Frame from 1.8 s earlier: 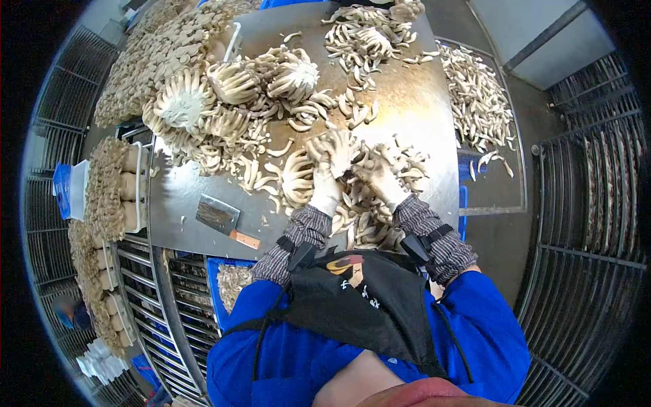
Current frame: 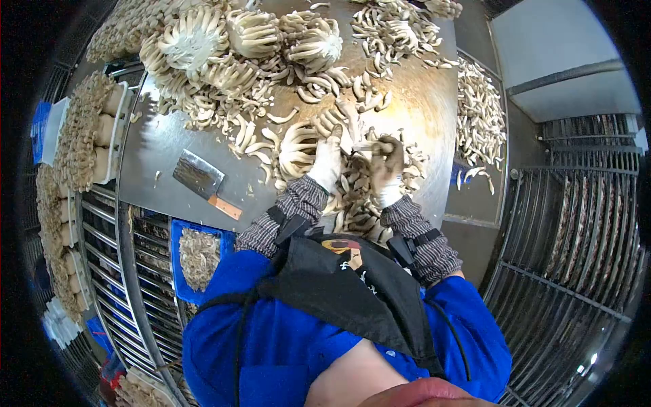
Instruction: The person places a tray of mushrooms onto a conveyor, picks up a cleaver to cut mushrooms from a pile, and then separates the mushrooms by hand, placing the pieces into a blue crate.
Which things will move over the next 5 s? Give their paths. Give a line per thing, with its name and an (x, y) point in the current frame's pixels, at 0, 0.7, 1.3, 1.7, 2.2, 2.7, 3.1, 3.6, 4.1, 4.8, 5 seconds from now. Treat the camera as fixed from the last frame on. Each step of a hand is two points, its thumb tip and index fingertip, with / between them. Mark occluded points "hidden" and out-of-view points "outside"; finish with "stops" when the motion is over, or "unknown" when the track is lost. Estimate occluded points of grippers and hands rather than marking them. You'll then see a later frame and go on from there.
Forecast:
large pale mushroom cluster: (338, 124) (326, 111) (339, 123) hidden hidden hidden hidden hidden hidden hidden hidden
small mushroom cluster: (322, 83) (322, 83) (322, 83) (322, 83) (322, 83) (334, 90) (307, 90) (314, 97) (311, 105) (297, 105) (317, 111)
left hand: (341, 127)/(346, 124) (344, 124)/(346, 120) (353, 131)/(353, 127) (333, 112)/(327, 106) (324, 96)/(332, 85) (332, 92)/(337, 79) (318, 100)/(319, 96) (326, 104)/(326, 106) (320, 118)/(318, 105) (303, 113)/(298, 97) (319, 121)/(316, 96)
right hand: (375, 147)/(381, 141) (383, 130)/(379, 132) (384, 127)/(382, 123) (331, 179)/(340, 173) (379, 176)/(379, 162) (449, 240)/(450, 236) (449, 196)/(453, 189) (344, 103)/(345, 104) (352, 105)/(351, 99) (332, 103)/(339, 93) (320, 116)/(325, 117)

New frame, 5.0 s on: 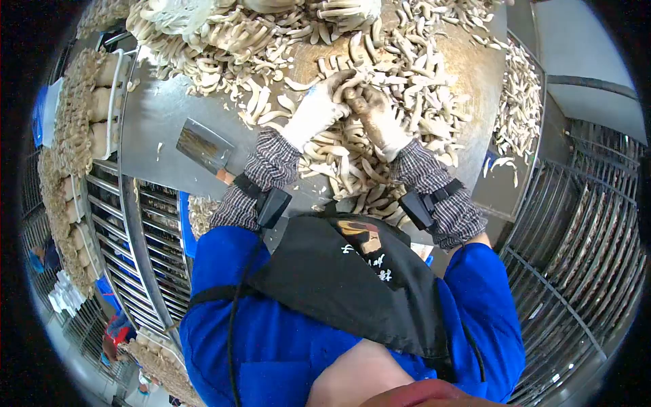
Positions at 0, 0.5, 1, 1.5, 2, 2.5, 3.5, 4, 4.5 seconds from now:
fan-shaped mushroom cluster: (322, 146) (322, 146) (322, 146) (322, 146) (322, 146) (322, 146) (322, 146) (329, 131) (356, 123)
left hand: (351, 101)/(349, 68) (325, 120)/(318, 86) (313, 116)/(307, 96) (288, 123)/(277, 104) (273, 105)/(261, 94) (273, 97)/(273, 95) (321, 97)/(312, 85) (330, 148)/(325, 118) (356, 131)/(363, 124)
right hand: (351, 94)/(356, 92) (475, 200)/(469, 198) (466, 189)/(469, 183) (429, 97)/(432, 101) (353, 79)/(370, 78) (353, 101)/(357, 95) (469, 230)/(471, 231) (453, 194)/(462, 184) (371, 157)/(378, 138)

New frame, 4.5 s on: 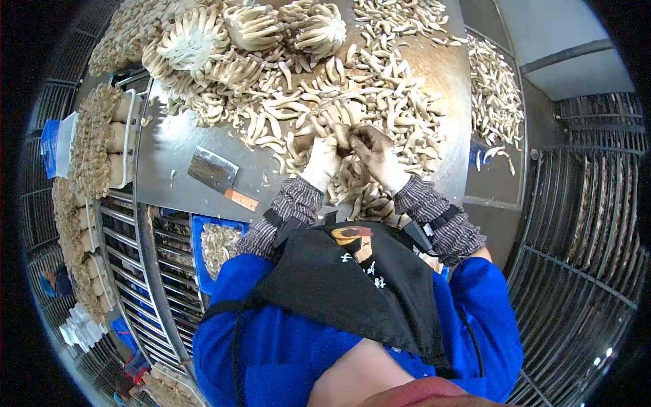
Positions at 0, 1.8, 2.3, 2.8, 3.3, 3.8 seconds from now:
fan-shaped mushroom cluster: (334, 122) (337, 121) (330, 129) (332, 143) hidden hidden
left hand: (338, 133)/(343, 127) (345, 138)/(335, 123) (338, 131)/(341, 130) (333, 144)/(331, 136) (283, 118)/(279, 99) (269, 133)/(271, 118)
right hand: (349, 146)/(353, 131) (358, 132)/(355, 126) (357, 148)/(356, 136) (339, 137)/(337, 126) (324, 103)/(332, 92) (400, 130)/(404, 124)

